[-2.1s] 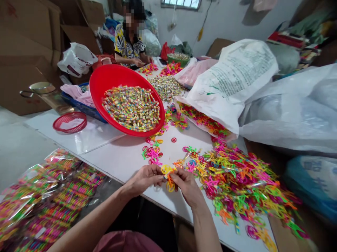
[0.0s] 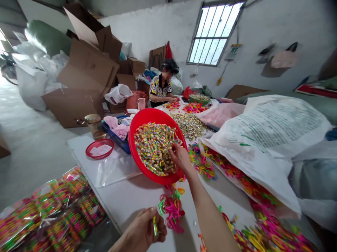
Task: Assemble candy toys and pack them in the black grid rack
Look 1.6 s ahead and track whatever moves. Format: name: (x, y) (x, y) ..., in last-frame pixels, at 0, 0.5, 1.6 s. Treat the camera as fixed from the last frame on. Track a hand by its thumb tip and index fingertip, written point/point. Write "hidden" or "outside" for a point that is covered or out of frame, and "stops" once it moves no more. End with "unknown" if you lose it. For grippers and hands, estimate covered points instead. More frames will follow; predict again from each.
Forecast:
bunch of candy tubes: (155, 225) (146, 212) (177, 221)
left hand: (157, 208)/(157, 222) (156, 211)/(158, 205) (184, 222)/(182, 217)
right hand: (171, 151)/(170, 149) (161, 153)/(158, 148) unknown

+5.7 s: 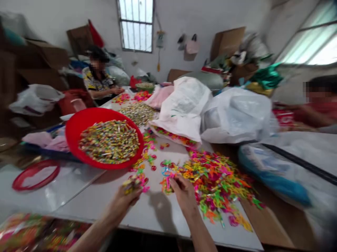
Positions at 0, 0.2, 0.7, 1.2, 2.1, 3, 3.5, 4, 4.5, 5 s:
bunch of candy tubes: hidden (145, 187) (137, 191) (137, 197) (129, 171) (134, 183) (135, 194) (126, 194) (128, 187) (132, 190)
pink and blue toy bicycle: (168, 178) (161, 180) (154, 192) (153, 192) (174, 181) stops
green and yellow toy bicycle: hidden hidden hidden hidden (146, 168) (143, 180) (145, 190) (209, 164) hidden hidden
yellow and magenta toy bicycle: hidden hidden hidden hidden hidden hidden hidden (146, 182) (146, 179) (143, 197)
right hand: (167, 179)/(168, 188) (160, 179)/(163, 187) (153, 191)/(156, 197) (152, 191)/(155, 199) (148, 168)/(148, 165) (147, 176)/(146, 179) (145, 189)/(149, 196) (196, 169)/(199, 167) (150, 183)/(146, 179) (143, 192)/(145, 201)

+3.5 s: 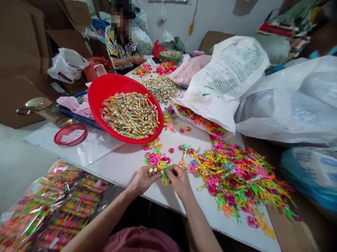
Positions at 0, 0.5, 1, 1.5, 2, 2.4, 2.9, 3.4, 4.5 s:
bunch of candy tubes: (153, 171) (144, 169) (147, 163) (150, 167) (149, 166) (152, 172) (149, 177) (153, 174) hidden
green and yellow toy bicycle: (164, 170) (251, 163) hidden hidden hidden hidden hidden hidden hidden
yellow and magenta toy bicycle: hidden (164, 162) (165, 160) (161, 176) (163, 177) (167, 177) (167, 185) (168, 176) (181, 186)
left hand: (161, 175)/(160, 175) (155, 170)/(156, 167) (150, 162)/(151, 165) (161, 168)/(160, 165) (156, 166)/(157, 169) (159, 175)/(160, 174) (162, 181)/(162, 181) (164, 172)/(165, 168) (172, 189)/(184, 181)
right hand: (164, 170)/(167, 176) (230, 164)/(233, 162) (168, 164)/(164, 159) (161, 172)/(162, 179) (164, 172)/(165, 179) (166, 173)/(165, 180) (167, 178)/(167, 186) (170, 175)/(169, 181) (180, 184)/(178, 192)

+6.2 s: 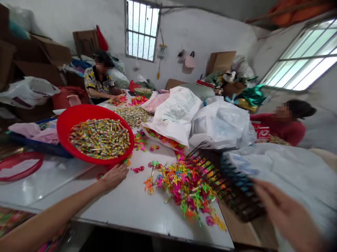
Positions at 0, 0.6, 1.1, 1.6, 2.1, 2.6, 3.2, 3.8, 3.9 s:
black grid rack: (226, 183) (139, 217) (140, 202) (140, 202) (147, 203) (143, 209) (140, 197) (147, 198) (147, 198)
orange and yellow toy bicycle: (149, 185) (149, 185) (149, 185) (149, 185) (149, 185) (150, 176) (148, 177) (142, 190) (143, 191)
green and red toy bicycle: (155, 165) (155, 165) (144, 168) (143, 181) (132, 185) (126, 189) (128, 180) stops
left hand: (124, 174)/(131, 171) (125, 215)/(134, 200) (133, 183)/(134, 174) (130, 183)/(131, 168) (122, 215)/(125, 205) (119, 221)/(123, 212) (123, 206)/(126, 198) (127, 186)/(127, 187) (127, 186)/(127, 187)
right hand: (234, 199)/(229, 191) (151, 177)/(153, 176) (144, 177)/(145, 180) (132, 192)/(134, 194) (127, 187)/(127, 187) (146, 183)/(144, 181) (143, 185)/(145, 183) (136, 197)/(142, 195) (135, 198)/(139, 197)

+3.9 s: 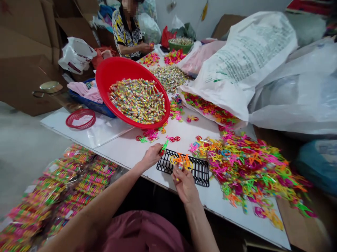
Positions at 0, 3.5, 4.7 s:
orange and yellow toy bicycle: (182, 162) (158, 171) (153, 174)
left hand: (162, 151)/(163, 153) (167, 161)/(167, 160) (168, 163)/(168, 164)
right hand: (176, 169)/(180, 168) (175, 159)/(178, 154) (168, 164)/(165, 159)

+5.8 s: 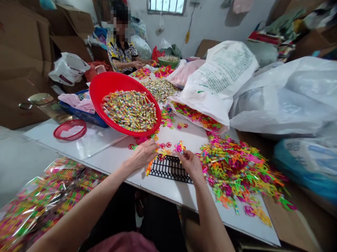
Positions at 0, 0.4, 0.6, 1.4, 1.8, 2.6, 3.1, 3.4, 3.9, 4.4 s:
orange and yellow toy bicycle: (150, 167) (148, 167) (152, 157) (150, 161) (147, 174) (140, 181) (142, 182) (144, 184) (144, 183) (148, 176)
pink and blue toy bicycle: (179, 148) (177, 148) (177, 148) (177, 148) (177, 148) (179, 141) (158, 159) (158, 158) (154, 158) (160, 152)
yellow and magenta toy bicycle: hidden (163, 170) (159, 169) (156, 159) (152, 172) (145, 179) (147, 180) (149, 183) (149, 182) (152, 174)
left hand: (158, 152)/(159, 150) (149, 166)/(152, 163) (149, 172)/(156, 170) (150, 178)/(154, 177) (154, 156)/(155, 158) (154, 162)/(156, 164) (156, 161)/(160, 159) (157, 164)/(158, 164) (159, 165)/(161, 164) (158, 159)/(161, 159)
right hand: (177, 154)/(177, 155) (159, 171)/(160, 169) (155, 172)/(154, 171) (167, 161)/(162, 156) (161, 155)/(156, 154) (178, 148)/(177, 148) (158, 167)/(156, 165) (156, 169)/(154, 166) (156, 172)/(155, 167) (194, 152)/(195, 147)

